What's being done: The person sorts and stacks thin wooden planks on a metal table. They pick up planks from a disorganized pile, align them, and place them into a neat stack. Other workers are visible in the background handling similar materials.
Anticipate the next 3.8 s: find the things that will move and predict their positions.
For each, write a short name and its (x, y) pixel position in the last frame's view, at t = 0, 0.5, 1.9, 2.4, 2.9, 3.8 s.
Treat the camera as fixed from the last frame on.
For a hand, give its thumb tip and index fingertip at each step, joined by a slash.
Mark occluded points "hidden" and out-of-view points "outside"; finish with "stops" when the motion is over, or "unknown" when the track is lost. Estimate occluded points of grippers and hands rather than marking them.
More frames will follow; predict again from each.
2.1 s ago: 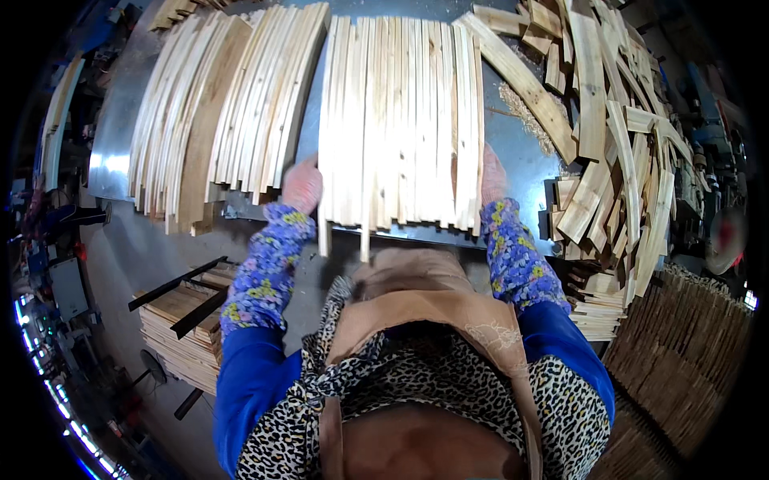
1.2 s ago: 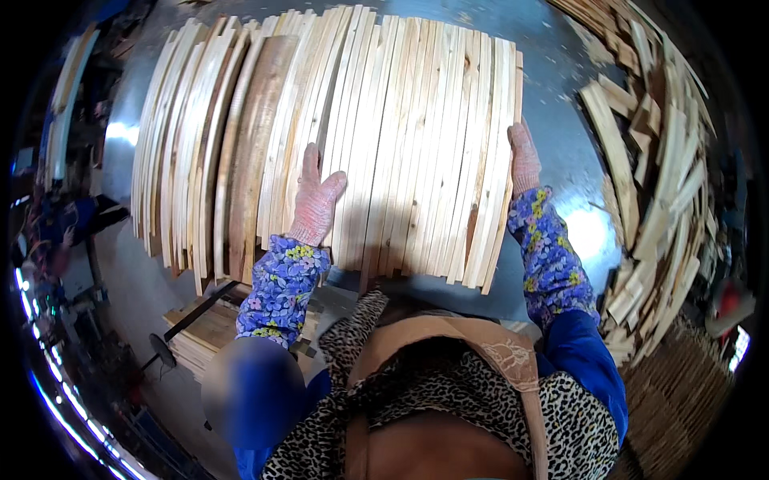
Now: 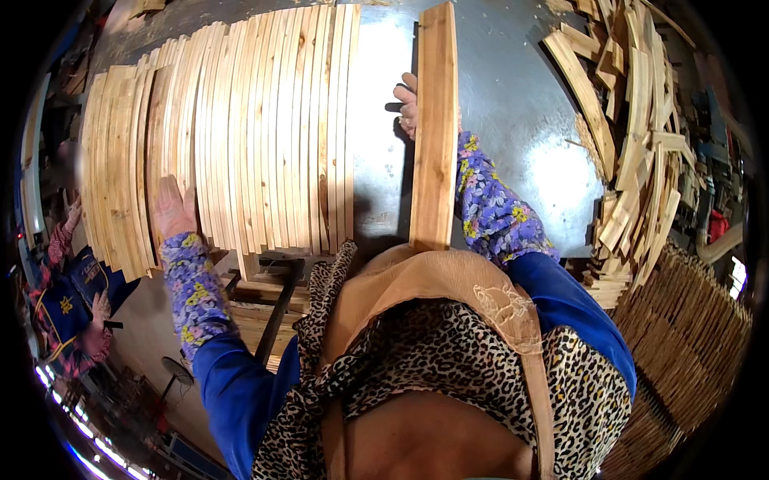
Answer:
knotty orange-brown plank: (436, 126) (440, 125) (392, 104) (424, 108) (584, 88) (584, 88)
brown-streaked plank: (123, 168) (132, 159) (258, 172) (275, 181) (285, 114) (285, 114)
pale wooden plank: hidden hidden hidden hidden (640, 118) (602, 108)
left hand: (188, 187)/(167, 176) (156, 220)/(144, 203) (279, 58)/(311, 49) (352, 103)/(386, 74) (283, 155)/(248, 125) (546, 120)/(541, 127)
right hand: (441, 78)/(407, 80) (441, 109)/(421, 113) (374, 102)/(392, 104) (426, 107)/(425, 87) (575, 135)/(598, 129) (662, 105)/(674, 134)

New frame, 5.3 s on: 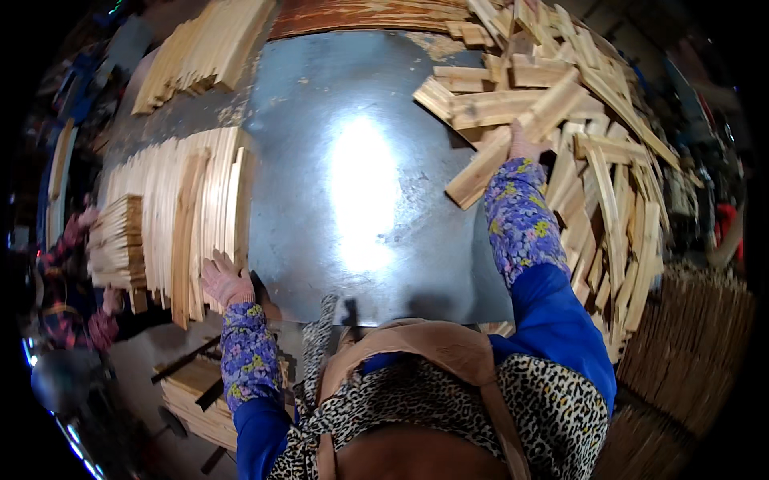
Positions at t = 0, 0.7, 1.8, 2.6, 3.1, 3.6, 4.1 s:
pale wooden plank: (242, 214) (236, 231) (236, 231) (236, 231) hidden hidden hidden
wide tan plank: (517, 138) (444, 229) (327, 192) (258, 208) hidden hidden hidden
pale wooden plank: hidden (416, 220) (319, 202) (249, 207) hidden hidden hidden
thin pale plank: hidden (443, 155) (374, 172) (292, 205) (254, 220) stops
light tan plank: hidden hidden (531, 136) (531, 136) (531, 136) (537, 145) (386, 192)
wide tan plank: hidden hidden hidden hidden (567, 149) (553, 198) (386, 194)
left hand: (241, 268)/(213, 250) (407, 244)/(389, 230) (306, 232)/(345, 231) (252, 281)/(234, 270) (404, 189)/(392, 159) (482, 179)/(482, 145) (373, 286)/(364, 258)
right hand: (510, 123)/(547, 148) (443, 242)/(454, 236) (371, 212)/(384, 178) (296, 272)/(304, 248) (524, 203)/(554, 193) (537, 251)/(540, 237) (382, 267)/(386, 243)

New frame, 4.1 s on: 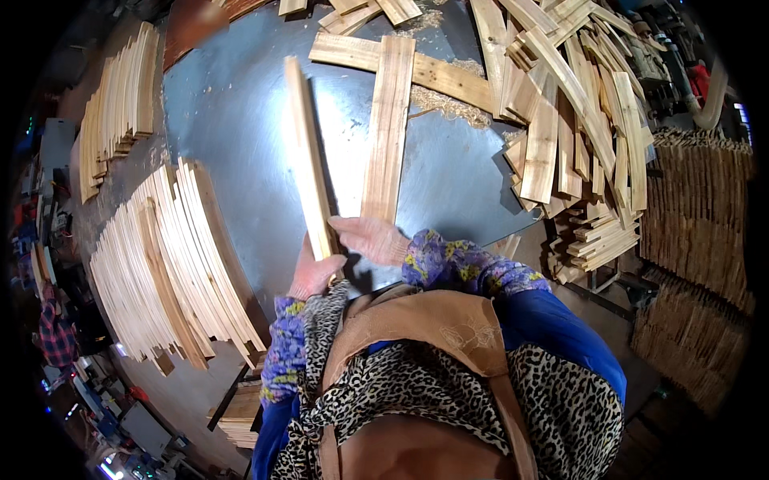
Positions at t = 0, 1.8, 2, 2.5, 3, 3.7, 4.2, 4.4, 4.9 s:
pinkish striped plank: (388, 132) (398, 475) (493, 462) hidden hidden hidden hidden hidden hidden
tan wooden plank: hidden hidden hidden hidden (425, 82) (369, 137) (351, 180) (302, 189) (290, 211)
pale wooden plank: hidden hidden hidden hidden hidden hidden hidden (356, 69) (311, 219)
reddish bark-edged plank: hidden hidden hidden hidden hidden (493, 41) (390, 47) (348, 49) (299, 180)
left hand: (345, 257)/(328, 233) (407, 461)/(406, 457) (487, 470)/(491, 466) (354, 446)/(354, 448) (243, 313)/(233, 306) (384, 170)/(386, 170) (350, 222)/(355, 210) (301, 212)/(320, 203) (293, 254)/(314, 238)
right hand: (346, 235)/(341, 208) (216, 279)/(225, 270) (223, 324)/(228, 313) (292, 279)/(290, 263) (453, 148)/(470, 130) (356, 50)/(356, 9) (483, 67)/(463, 25) (423, 87)/(414, 60) (307, 223)/(308, 214)

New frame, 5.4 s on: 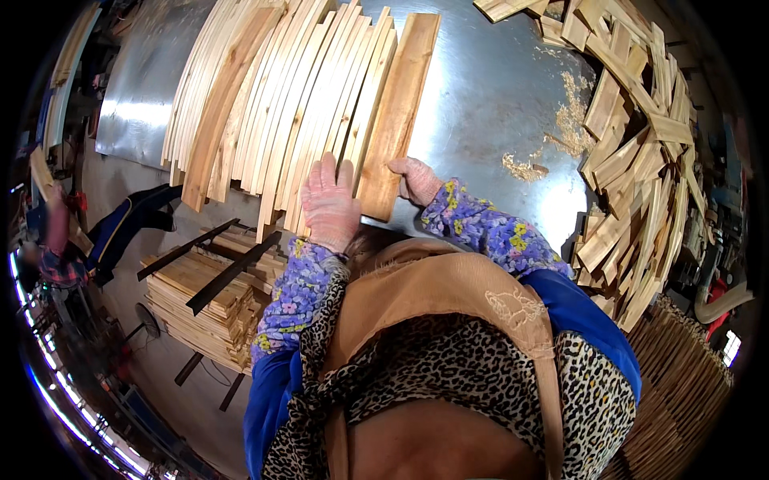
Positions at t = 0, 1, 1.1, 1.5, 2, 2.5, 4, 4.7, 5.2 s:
reddish bark-edged plank: (399, 114) (474, 108) (480, 107) (491, 95) (455, 6) outside hidden hidden hidden
broad tan plank: hidden (607, 124) (607, 124) (607, 124) (577, 114) (571, 95) (351, 185) (351, 185) (357, 193)
light tan plank: hidden hidden hidden hidden hidden hidden (468, 138) (540, 128) (492, 105)
long tan plank: hidden hidden hidden hidden hidden hidden (643, 223) (600, 172) (499, 141)
left hand: (355, 201)/(339, 160) (353, 187)/(329, 152) (356, 185)/(331, 150) (461, 161)/(442, 147) (447, 59)/(437, 59) outside (447, 195)/(431, 182) (521, 197)/(506, 190) (368, 246)/(340, 224)
right hand: (388, 164)/(372, 159) (475, 153)/(462, 144) (483, 153)/(473, 147) (497, 140)/(483, 136) (588, 156)/(604, 129) (588, 148)/(598, 129) (614, 252)/(637, 248) (610, 160)/(611, 157) (492, 103)/(503, 100)

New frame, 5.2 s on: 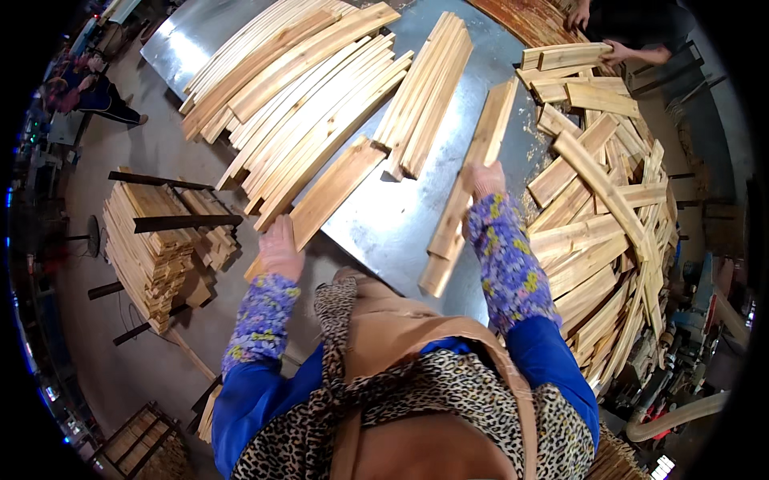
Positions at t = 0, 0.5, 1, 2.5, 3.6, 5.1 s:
broad tan plank: (322, 200) (355, 192) (417, 122) hidden hidden hidden
light tan plank: (472, 166) (464, 135) (466, 118) hidden hidden hidden
long tan plank: (469, 204) (467, 162) (461, 151) (405, 132) (413, 167) hidden
small bunch of planks: (424, 94) (442, 84) (435, 72) (376, 117) (404, 119) (384, 115)
golden wooden plank: hidden hidden hidden (512, 166) (509, 172) (439, 117)
knotty pale plank: hidden hidden hidden hidden (534, 168) (494, 133)
left hand: (311, 250)/(295, 218) (326, 244)/(320, 229) (458, 117)/(446, 107) (351, 177)/(354, 137) (365, 191)/(366, 150) (462, 172)/(459, 142)
right hand: (473, 163)/(485, 165) (463, 113)/(476, 119) (477, 120)/(476, 117) (494, 201)/(523, 182) (532, 201)/(532, 170) (495, 139)/(500, 123)

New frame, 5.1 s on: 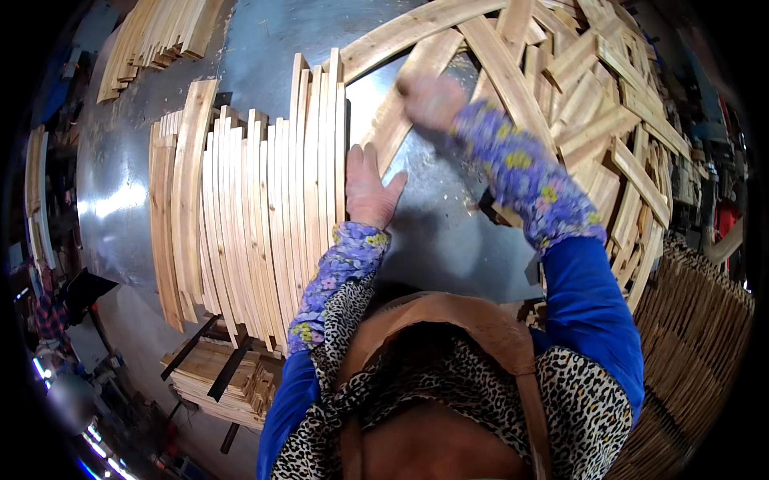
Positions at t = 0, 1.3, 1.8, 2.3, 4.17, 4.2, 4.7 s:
golden wooden plank: (338, 144) (328, 158) (328, 158) (328, 158) hidden hidden hidden
knotty pale plank: (406, 98) (351, 152) (345, 151) (345, 151) hidden hidden hidden
thin pale plank: (505, 78) (491, 58) (476, 66) (421, 153) (365, 139) (365, 139) hidden
light tan plank: hidden hidden hidden (538, 205) (401, 107) (403, 106) (360, 153)
left hand: (402, 179)/(377, 149) (392, 264)/(378, 232) (447, 170)/(432, 151) (392, 238)/(381, 215) (401, 238)/(383, 202) (403, 238)/(385, 201) (406, 254)/(395, 232)
right hand: (411, 112)/(404, 88) (450, 112)/(476, 83) (493, 109)/(499, 105) (516, 258)/(538, 237) (396, 166)/(411, 142) (402, 160)/(417, 135) (448, 84)/(464, 59)

